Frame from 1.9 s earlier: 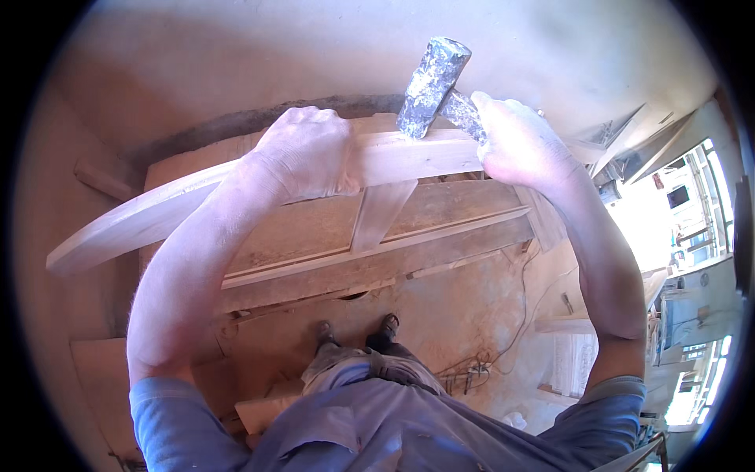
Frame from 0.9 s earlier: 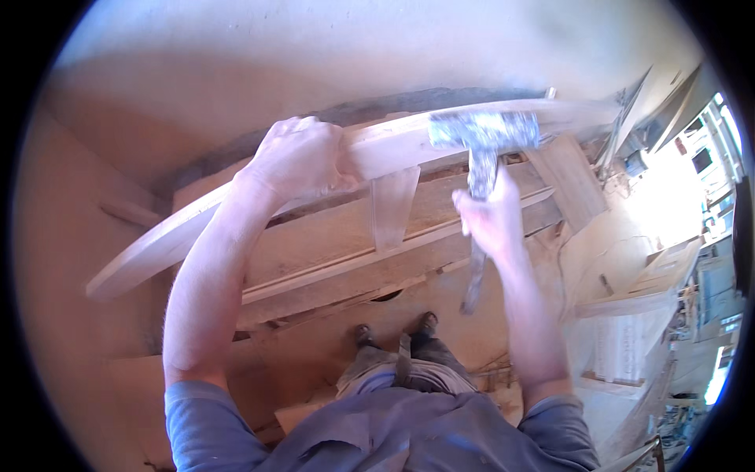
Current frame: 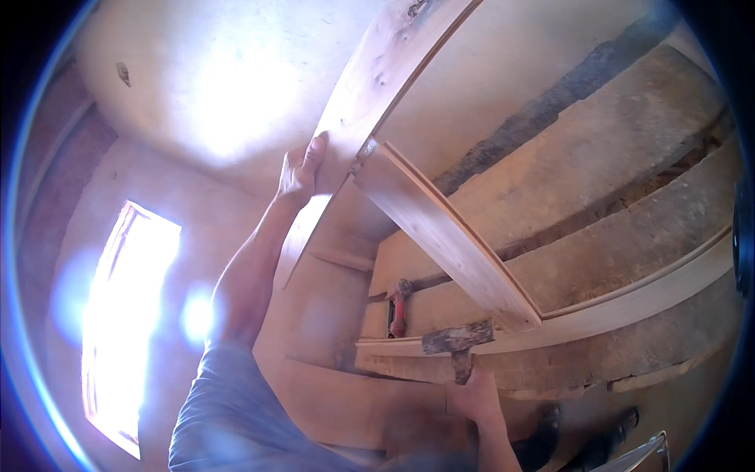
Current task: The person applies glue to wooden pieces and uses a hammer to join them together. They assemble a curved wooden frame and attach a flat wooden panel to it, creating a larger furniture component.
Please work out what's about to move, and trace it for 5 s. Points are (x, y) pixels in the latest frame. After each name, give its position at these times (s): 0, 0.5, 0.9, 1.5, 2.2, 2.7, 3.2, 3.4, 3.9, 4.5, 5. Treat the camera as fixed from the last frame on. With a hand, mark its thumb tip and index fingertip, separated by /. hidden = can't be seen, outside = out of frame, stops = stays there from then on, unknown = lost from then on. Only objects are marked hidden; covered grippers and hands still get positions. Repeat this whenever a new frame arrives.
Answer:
metal club hammer: (461, 361) (419, 345) (433, 332) (434, 324) (316, 15) (321, 32) (318, 24) (310, 23) (308, 29) (322, 28) outside
H-shaped wooden frame: (448, 236) (455, 237) (468, 238) (389, 233) (340, 251) (336, 259) (325, 261) (330, 264) (325, 264) (328, 265) (333, 268)
left hand: (314, 139)/(326, 138) (323, 137)/(329, 154) (324, 146)/(332, 146) (335, 194)/(325, 168) (332, 212)/(328, 184) (332, 224)/(322, 194) (323, 228)/(315, 199) (326, 225)/(317, 202) (319, 230)/(315, 203) (322, 240)/(312, 206) (325, 237)/(321, 198)
right hand: (450, 379)/(466, 356) (425, 366)/(431, 345) (439, 354)/(446, 339) (443, 357)/(472, 330) (274, 16)/(295, 1) (275, 25)/(294, 11) (249, 10)/outside (237, 18)/outside (234, 14)/(260, 1) outside (192, 7)/outside

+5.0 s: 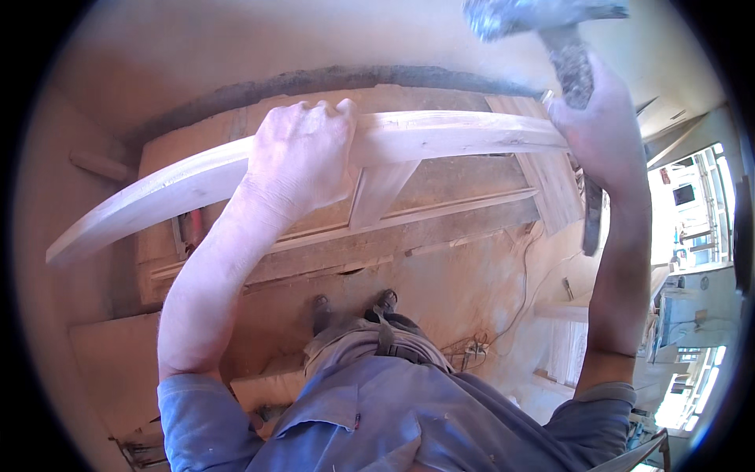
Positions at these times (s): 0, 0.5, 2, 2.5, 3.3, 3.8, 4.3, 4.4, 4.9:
metal club hammer: (566, 59) (501, 89) (444, 166) stops
H-shaped wooden frame: (377, 194) (373, 192) (408, 219) (408, 312) (396, 318) (523, 312) (504, 341) (481, 325) (418, 276)
left hand: (339, 162)/(335, 123) (338, 156)/(335, 123) (374, 223)/(386, 196) (419, 386)/(421, 368) (381, 291)/(381, 296) (514, 289)/(483, 259) (430, 298)/(422, 290) (417, 285)/(412, 283) (392, 250)/(387, 247)
right hand: (548, 111)/(540, 74) (519, 131)/(511, 96) (505, 235)/(492, 219) (567, 304)/(545, 290) (517, 355)/(516, 333) (635, 277)/(629, 258) (663, 248)/(657, 224) (658, 233)/(650, 208) (635, 195)/(620, 170)

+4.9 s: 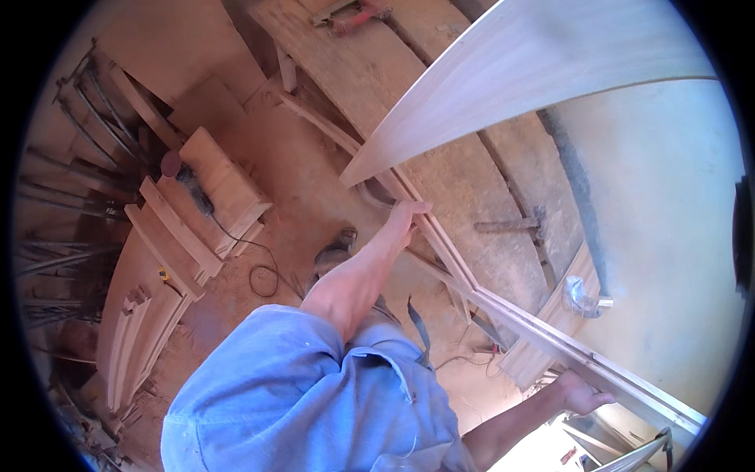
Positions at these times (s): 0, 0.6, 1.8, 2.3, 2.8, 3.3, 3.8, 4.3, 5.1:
cut plastic glue container: (580, 296) (580, 296) (580, 296) (580, 296) (580, 296) (580, 296) (580, 296) (575, 291) (560, 263)
left hand: (427, 206)/(424, 203) (402, 183)/(368, 166) (465, 240)/(466, 215) (457, 217)/(454, 205) (437, 265)/(445, 245) (245, 317)/(238, 310) (336, 268)/(337, 254) (419, 349)/(418, 332) (427, 364)/(419, 350)
right hand: (614, 400)/(619, 374) (622, 383)/(624, 355) (522, 335)/(532, 328) (434, 392)/(441, 386) (429, 353)/(433, 344) (439, 322)/(441, 312) (546, 334)/(554, 329) (581, 296)/(586, 294) (568, 277)/(573, 267)

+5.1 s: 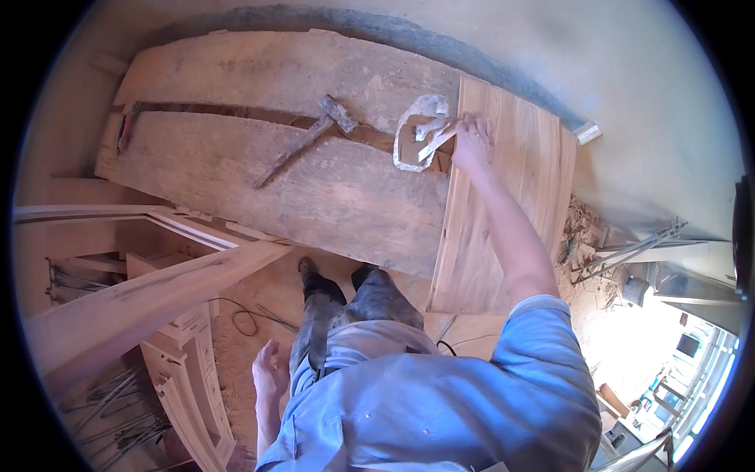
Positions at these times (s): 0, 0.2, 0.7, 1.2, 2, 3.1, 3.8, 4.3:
H-shaped wooden frame: (195, 229) (195, 229) (195, 229) (195, 229) (195, 229) (193, 246) (183, 252) (190, 243)
flat glue spreader blade: (438, 142) (434, 143) (430, 145) (434, 167) (509, 120) hidden hidden hidden
left hand: (284, 355)/(274, 343) (282, 355)/(273, 344) (279, 338)/(272, 323) (282, 345)/(274, 331) (135, 313)/(82, 243) (136, 330)/(70, 254) (128, 337)/(62, 267) (152, 332)/(83, 249)
right hand: (463, 138)/(460, 120) (456, 138)/(454, 134) (436, 165)/(436, 165) (443, 172)/(435, 173) (516, 205)/(510, 158) unknown

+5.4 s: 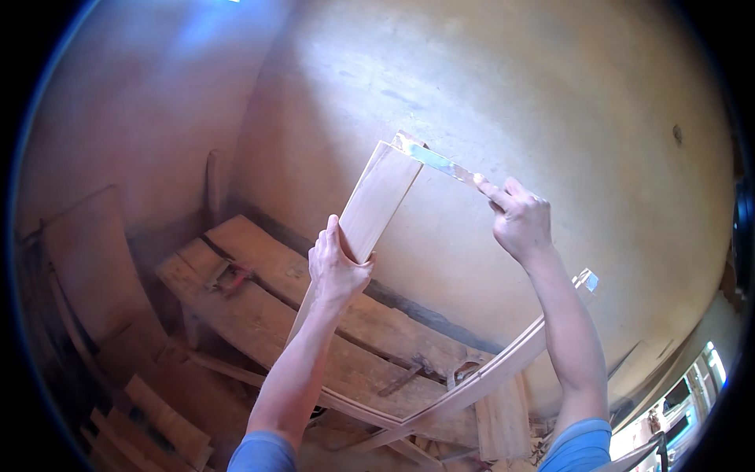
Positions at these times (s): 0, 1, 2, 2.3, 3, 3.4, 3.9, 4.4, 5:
H-shaped wooden frame: (354, 408) (346, 403) (378, 406) (389, 411) (393, 406) (502, 380) (457, 366) (410, 385) (400, 410)
flat glue spreader blade: (451, 169) (475, 176) (606, 246) (605, 304) (566, 324) (487, 396) (454, 377) (465, 387) (443, 351)
left hand: (370, 255)/(331, 215) (369, 256)/(335, 217) (358, 250)/(331, 214) (350, 250)/(318, 213) (338, 252)/(298, 224) (506, 361)/(485, 326) (476, 364)/(472, 351) (456, 396)/(437, 388) (389, 466)/(355, 459)
right hand: (504, 203)/(477, 180) (513, 221)/(498, 198) (601, 302)/(614, 276) (610, 339)/(619, 317) (579, 348)/(577, 333) (502, 407)/(499, 405) (457, 381)/(453, 383) (471, 387)/(462, 388) (458, 365)/(448, 364)

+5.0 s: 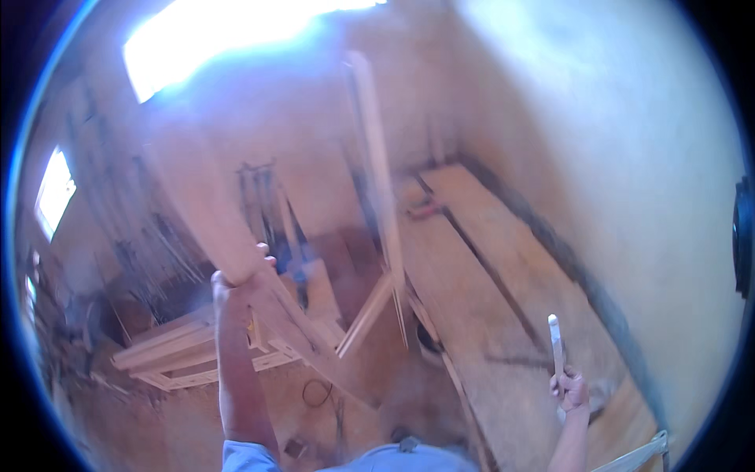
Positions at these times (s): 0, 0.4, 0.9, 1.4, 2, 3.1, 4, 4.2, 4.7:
H-shaped wooden frame: (366, 316) (343, 324) (351, 310) (352, 308) (352, 309) (352, 315) (301, 324) (299, 327) (296, 333)
flat glue spreader blade: (557, 349) (500, 139) (381, 71) (367, 71) (353, 56) (352, 26) (166, 164) (173, 157) (169, 157)
left hand: (254, 271)/(258, 262) (202, 254)/(194, 254) (166, 278)/(179, 274) (162, 283)/(177, 279) (160, 284)/(173, 278) (161, 291)/(168, 286) (189, 250)/(203, 261) stops
right hand: (561, 378)/(554, 369) (520, 188)/(516, 162) (427, 79)/(407, 61) (409, 65)/(388, 55) (398, 65)/(381, 51) (381, 48)/(370, 32) (218, 134)/(181, 141) (236, 128)/(195, 131) (195, 128)/(194, 132)

